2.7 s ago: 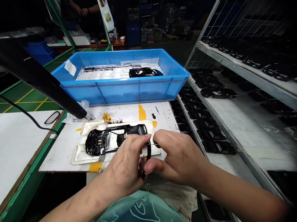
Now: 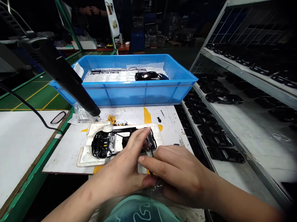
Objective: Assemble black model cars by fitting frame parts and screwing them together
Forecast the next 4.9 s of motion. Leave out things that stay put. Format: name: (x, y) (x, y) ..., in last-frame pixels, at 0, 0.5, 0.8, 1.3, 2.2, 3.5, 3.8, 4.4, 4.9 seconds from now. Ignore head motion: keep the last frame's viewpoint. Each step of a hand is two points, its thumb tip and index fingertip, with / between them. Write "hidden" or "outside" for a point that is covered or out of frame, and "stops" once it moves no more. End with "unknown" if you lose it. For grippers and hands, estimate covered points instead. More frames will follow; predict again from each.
small black plastic window frame: (151, 153) (147, 154) (151, 164) (151, 155) (146, 159) (145, 166) (146, 166) (144, 164) (142, 154)
red and black utility knife: (159, 183) (165, 171) (162, 175) (162, 171) (161, 165) (168, 166) (165, 170) (157, 169) (159, 166)
left hand: (143, 173)/(152, 131) (150, 171)/(151, 134) (153, 172)/(154, 134) (162, 171)/(155, 132) (160, 172)/(150, 139) (161, 185)/(150, 150) (158, 180)/(150, 149) (156, 176)/(147, 148) (148, 162)/(142, 137)
right hand: (152, 176)/(140, 165) (154, 171)/(147, 152) (149, 183)/(146, 150) (155, 176)/(164, 158) (144, 183)/(161, 165) (142, 195)/(161, 171) (142, 196)/(160, 174) (139, 199)/(159, 171) (144, 169)/(156, 169)

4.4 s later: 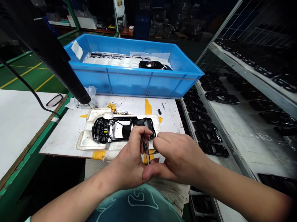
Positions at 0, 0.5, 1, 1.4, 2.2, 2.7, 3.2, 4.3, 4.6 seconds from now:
small black plastic window frame: (146, 150) (145, 141) (151, 160) (153, 149) (154, 148) (156, 141) (157, 150) (154, 153) (152, 153)
red and black utility knife: (160, 154) (162, 151) (185, 141) (193, 137) (181, 148) (173, 150) (176, 152) (184, 141) (183, 141)
left hand: (156, 161)/(151, 135) (150, 148)/(147, 123) (161, 205)/(162, 134) (153, 160)/(159, 128) (149, 157)/(157, 125) (153, 155)/(163, 120) (161, 183)/(159, 135) (149, 160)/(165, 133) (146, 160)/(166, 133)
right hand: (144, 178)/(160, 157) (148, 153)/(158, 154) (168, 147)/(167, 148) (169, 148)/(173, 135) (159, 176)/(170, 152) (152, 155)/(168, 157) (170, 147)/(170, 152) (162, 161)/(175, 144) (158, 164)/(174, 142)

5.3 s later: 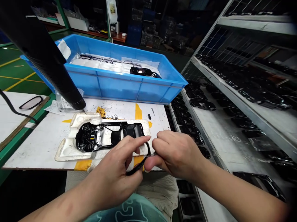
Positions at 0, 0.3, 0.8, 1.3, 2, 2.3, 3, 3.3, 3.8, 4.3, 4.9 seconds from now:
small black plastic window frame: (140, 159) (139, 161) (139, 162) (138, 166) (137, 163) (138, 164) (137, 156) (138, 176) (136, 162) (139, 162) (137, 163)
red and black utility knife: (168, 151) (169, 150) (169, 148) (170, 148) (170, 148) (169, 149) (160, 157) (168, 164) (168, 154) (169, 159) (168, 160)
left hand: (134, 167)/(152, 138) (135, 168)/(150, 140) (135, 170)/(149, 142) (132, 174)/(147, 147) (134, 173)/(144, 144) (135, 174)/(147, 143) (142, 171)/(136, 134) (153, 215)/(151, 171) (136, 161)/(141, 156) (138, 159)/(143, 156) (145, 166)/(142, 160)
right hand: (145, 167)/(161, 152) (143, 169)/(159, 152) (142, 172)/(159, 152) (140, 174)/(156, 154) (141, 174)/(155, 154) (140, 176)/(156, 151) (144, 154)/(152, 161) (153, 171)/(154, 171) (143, 194)/(157, 156) (141, 188)/(155, 160) (140, 191)/(156, 162)

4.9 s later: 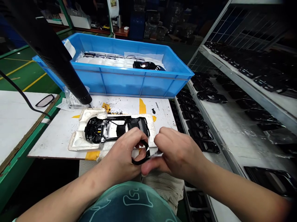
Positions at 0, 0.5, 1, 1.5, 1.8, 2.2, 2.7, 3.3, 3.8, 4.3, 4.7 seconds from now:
small black plastic window frame: (140, 152) (142, 134) (142, 140) (143, 144) (143, 145) (143, 147) (142, 149) (142, 147) (141, 143) (142, 144) (141, 147)
red and black utility knife: (169, 148) (165, 153) (167, 144) (168, 144) (166, 146) (167, 145) (165, 149) (167, 146) (166, 145) (167, 143) (176, 139)
left hand: (148, 155)/(145, 149) (141, 148)/(146, 119) (153, 154)/(151, 121) (155, 157)/(150, 125) (152, 158)/(150, 128) (148, 159)/(149, 130) (150, 161)/(150, 131) (148, 151)/(148, 128) (146, 147)/(145, 123) (147, 149)/(147, 126) (147, 149)/(146, 126)
right hand: (142, 174)/(158, 151) (143, 151)/(157, 162) (145, 169)/(159, 145) (144, 170)/(158, 147) (143, 171)/(157, 149) (141, 173)/(156, 149) (141, 175)/(156, 152) (142, 172)/(156, 149) (142, 169)/(156, 147) (143, 173)/(156, 148) (159, 172)/(163, 137)

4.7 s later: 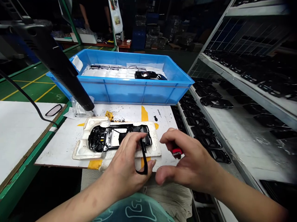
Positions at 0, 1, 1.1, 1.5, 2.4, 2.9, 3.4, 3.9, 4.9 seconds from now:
small black plastic window frame: (142, 157) (146, 157) (146, 157) (144, 157) (147, 160) (149, 164) (147, 165) (147, 163) (145, 160)
red and black utility knife: (176, 150) (170, 156) (168, 162) (167, 160) (170, 159) (169, 155) stops
left hand: (149, 159)/(147, 136) (142, 161)/(151, 135) (142, 161)/(150, 134) (140, 161)/(150, 135) (142, 163)/(151, 136) (142, 167)/(153, 139) (144, 170)/(153, 141) (149, 170)/(152, 140) (152, 163)/(152, 145)
right hand: (158, 185)/(163, 147) (147, 184)/(163, 160) (148, 181)/(163, 163) (146, 191)/(160, 164) (148, 201)/(162, 163) (153, 207)/(160, 156) (150, 206)/(161, 156) (146, 200)/(159, 162) (143, 191)/(160, 160)

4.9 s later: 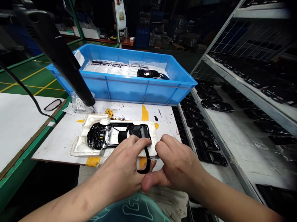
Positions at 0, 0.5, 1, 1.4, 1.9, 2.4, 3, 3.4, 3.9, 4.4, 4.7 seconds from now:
small black plastic window frame: (144, 160) (144, 159) (133, 145) (130, 136) (138, 152) (133, 150) (165, 135) (161, 127) hidden hidden hidden
red and black utility knife: (168, 157) (170, 159) (173, 140) (161, 131) stops
black model car body: (119, 136) (119, 136) (119, 136) (119, 136) (119, 136) (119, 136) (122, 134) (124, 133) (123, 133) (125, 136) (126, 139)
left hand: (152, 163)/(152, 145) (154, 162)/(151, 148) (150, 152)/(144, 133) (139, 139)/(145, 121) (149, 161)/(159, 143) (137, 152)/(142, 127) (123, 151)/(124, 120) (114, 145)/(123, 118) (114, 146)/(119, 118) (115, 164)/(130, 140) (114, 168)/(131, 139)
right hand: (142, 192)/(159, 161) (144, 184)/(160, 162) (176, 122)/(169, 129) (166, 126)/(164, 130) (144, 137)/(140, 138) (164, 138)/(160, 137) (170, 134)/(167, 126) (161, 124)/(164, 121) unknown

